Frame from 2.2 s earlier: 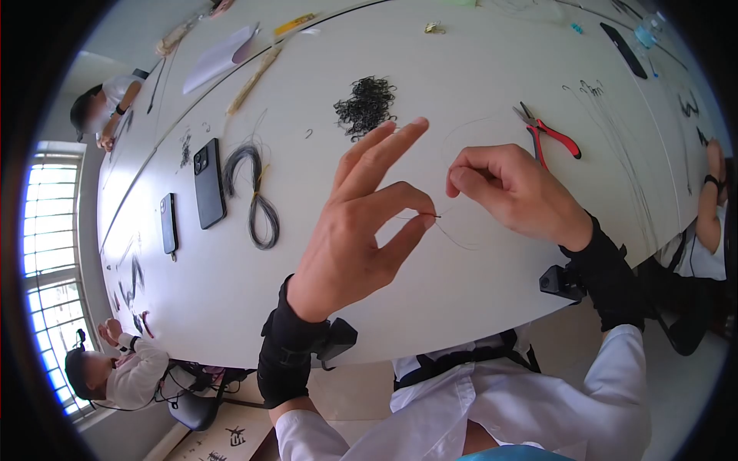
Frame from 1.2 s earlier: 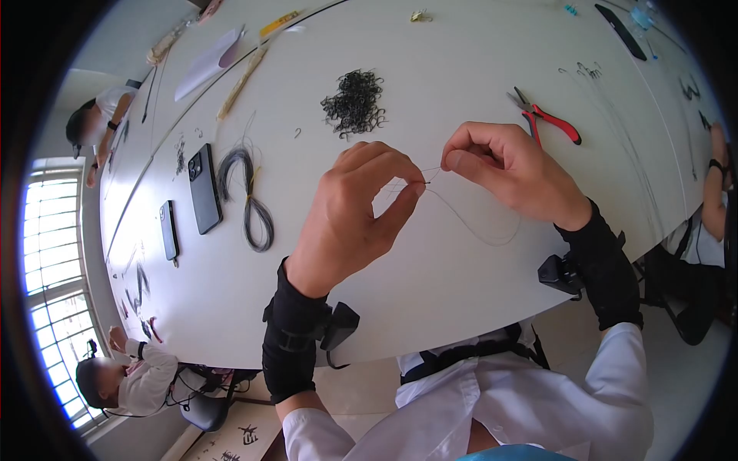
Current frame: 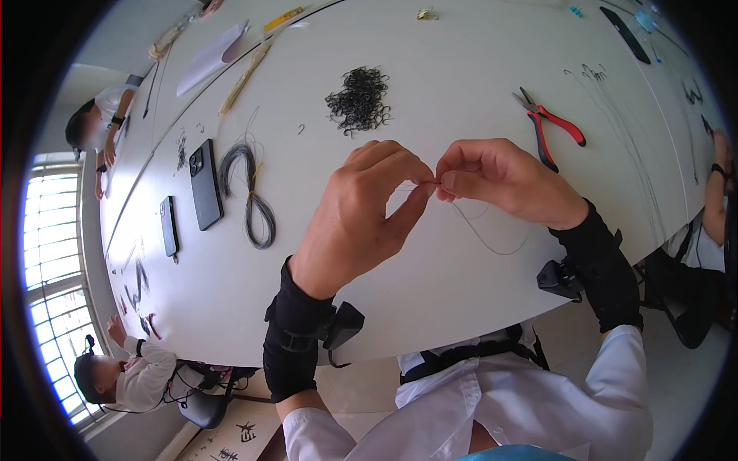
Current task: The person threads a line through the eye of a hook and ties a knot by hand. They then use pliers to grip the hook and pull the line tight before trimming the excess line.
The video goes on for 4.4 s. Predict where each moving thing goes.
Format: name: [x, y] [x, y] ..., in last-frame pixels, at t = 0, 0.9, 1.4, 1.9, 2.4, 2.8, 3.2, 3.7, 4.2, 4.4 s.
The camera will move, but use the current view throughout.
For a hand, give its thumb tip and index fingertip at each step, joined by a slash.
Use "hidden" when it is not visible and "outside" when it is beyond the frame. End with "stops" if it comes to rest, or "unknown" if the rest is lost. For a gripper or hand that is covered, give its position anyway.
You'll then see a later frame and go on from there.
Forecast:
small black fishing hook: [437, 184] [437, 180] [436, 179] [434, 182] [435, 181] [434, 180] [439, 174] [441, 175] [418, 154] [436, 169]
left hand: [421, 189]/[422, 181] [421, 185]/[419, 177] [421, 186]/[418, 176] [419, 187]/[420, 180] [419, 185]/[422, 181] [423, 184]/[423, 173] [424, 181]/[425, 171] [428, 183]/[429, 174] [410, 165]/[409, 157] [421, 179]/[424, 169]
right hand: [444, 180]/[438, 186] [454, 158]/[455, 163] [453, 177]/[454, 175] [453, 180]/[454, 177] [448, 173]/[450, 174] [443, 175]/[445, 182] [443, 170]/[447, 182] [459, 152]/[457, 161] [444, 177]/[447, 172] [451, 164]/[454, 158]

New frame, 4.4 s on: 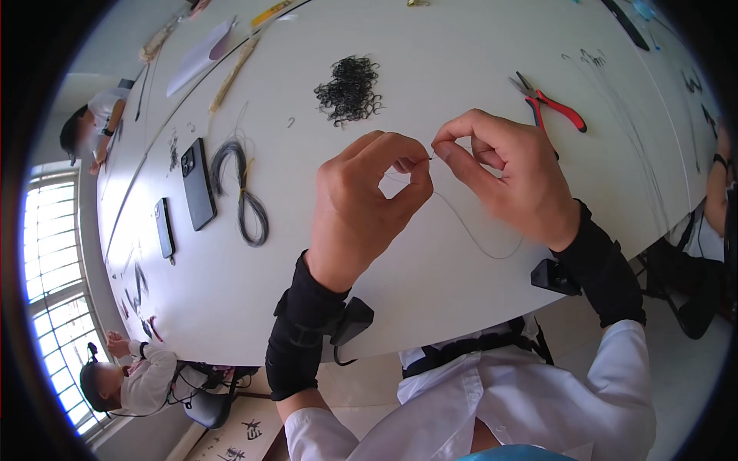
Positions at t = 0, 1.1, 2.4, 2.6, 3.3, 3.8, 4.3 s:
small black fishing hook: [430, 158] [422, 135] [421, 136] [441, 153] [423, 135] [435, 145] [441, 150]
thin strand of fishing line: [483, 251] [477, 249] [475, 251] [475, 236] [475, 238] [484, 243] [478, 230]
left hand: [414, 169]/[417, 158] [402, 146]/[402, 139] [408, 147]/[402, 143] [424, 158]/[422, 152] [408, 146]/[402, 144] [417, 155]/[414, 151] [424, 160]/[419, 155]
right hand: [445, 151]/[448, 145] [441, 168]/[443, 156] [444, 173]/[446, 164] [456, 143]/[457, 142] [439, 171]/[443, 163] [442, 136]/[444, 137] [442, 136]/[446, 129]

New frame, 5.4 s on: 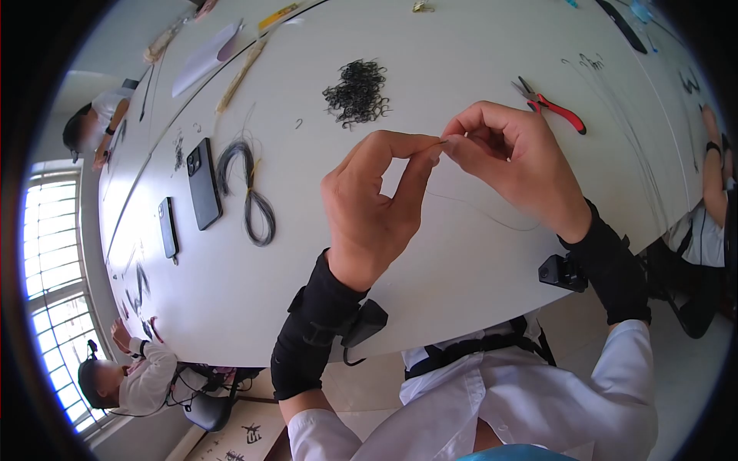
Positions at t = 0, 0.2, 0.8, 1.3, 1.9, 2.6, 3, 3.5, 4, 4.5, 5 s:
small black fishing hook: [444, 142] [433, 134] [439, 139] [454, 150] [435, 137] [446, 147] [421, 126] [416, 129] hidden hidden hidden
thin strand of fishing line: [489, 217] [442, 195] [460, 199] [489, 210] [440, 194] [481, 196] [463, 189] [470, 181] [470, 182] [437, 140] [462, 138]
left hand: [419, 154]/[420, 148] [418, 146]/[413, 143] [426, 152]/[418, 149] [436, 161]/[431, 157] [421, 149]/[415, 144] [431, 159]/[434, 156] [413, 135]/[405, 123] [392, 130]/[408, 129] [400, 130]/[419, 133] [395, 126]/[409, 131] [397, 127]/[406, 131]
right hand: [449, 145]/[450, 145] [449, 169]/[453, 159] [451, 156]/[453, 151] [448, 128]/[449, 128] [450, 164]/[449, 157] [440, 142]/[438, 150] [436, 166]/[399, 123] [423, 136]/[419, 143] [436, 139]/[433, 145] [467, 150]/[473, 141] [543, 125]/[553, 95]

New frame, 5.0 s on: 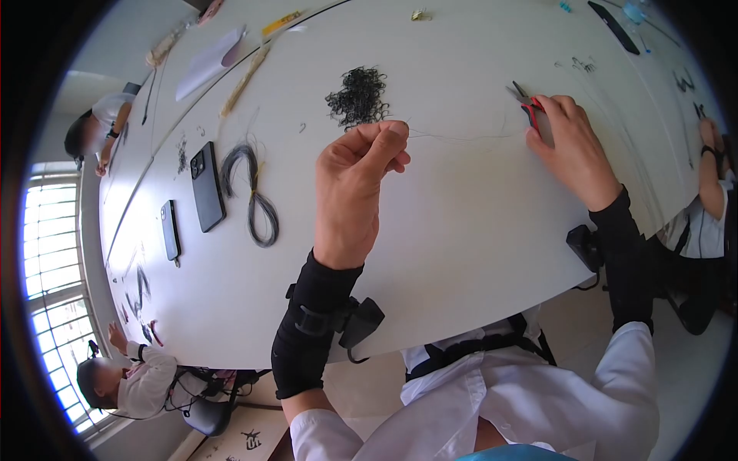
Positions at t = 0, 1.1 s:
thin strand of fishing line: [459, 138] [409, 133]
red-handled pliers: [535, 108] [451, 146]
right hand: [537, 127]/[545, 98] [447, 160]/[459, 143]

